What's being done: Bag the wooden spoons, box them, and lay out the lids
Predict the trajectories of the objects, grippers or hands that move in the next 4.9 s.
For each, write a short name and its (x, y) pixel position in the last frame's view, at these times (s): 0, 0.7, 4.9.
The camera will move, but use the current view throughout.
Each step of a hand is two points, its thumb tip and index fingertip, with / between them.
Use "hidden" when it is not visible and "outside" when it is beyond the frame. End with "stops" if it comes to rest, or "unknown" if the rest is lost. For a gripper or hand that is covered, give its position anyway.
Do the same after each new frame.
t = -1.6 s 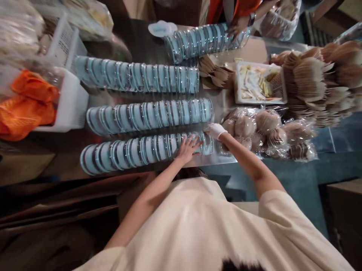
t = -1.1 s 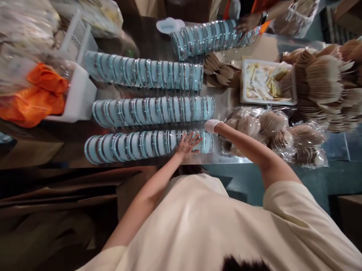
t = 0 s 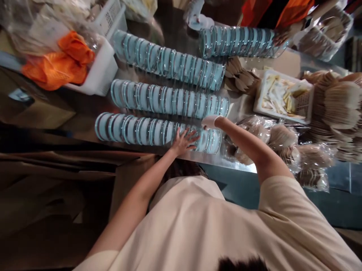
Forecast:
left hand: (195, 147)/(199, 137) (196, 147)/(200, 137) (170, 138)/(175, 127)
right hand: (208, 128)/(205, 128) (204, 130)/(205, 127) (178, 137)/(178, 135)

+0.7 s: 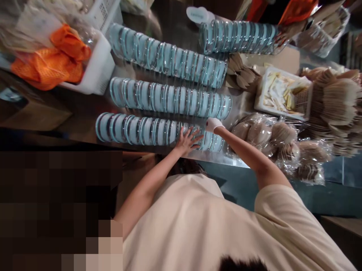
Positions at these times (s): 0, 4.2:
left hand: (199, 146)/(202, 136) (173, 138)/(178, 127)
right hand: (207, 129)/(207, 126) (181, 137)/(180, 134)

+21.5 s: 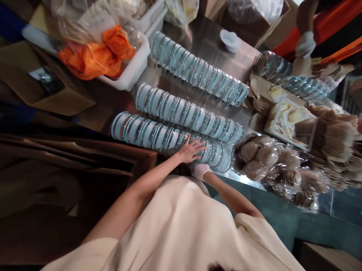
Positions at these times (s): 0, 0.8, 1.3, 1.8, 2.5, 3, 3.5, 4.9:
left hand: (199, 155)/(205, 147) (187, 150)/(194, 142) (177, 148)/(183, 140) (179, 148)/(186, 140) (169, 144)/(175, 136) (169, 144)/(175, 136) (162, 140)/(168, 131) (150, 131)/(156, 124)

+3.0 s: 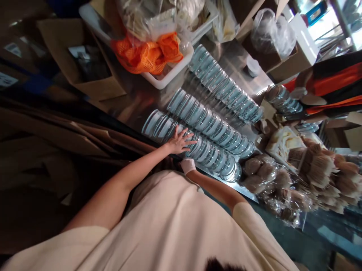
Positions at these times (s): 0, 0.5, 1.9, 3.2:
left hand: (189, 150)/(196, 143) (185, 145)/(191, 138) (177, 135)/(183, 130) (173, 130)/(178, 124)

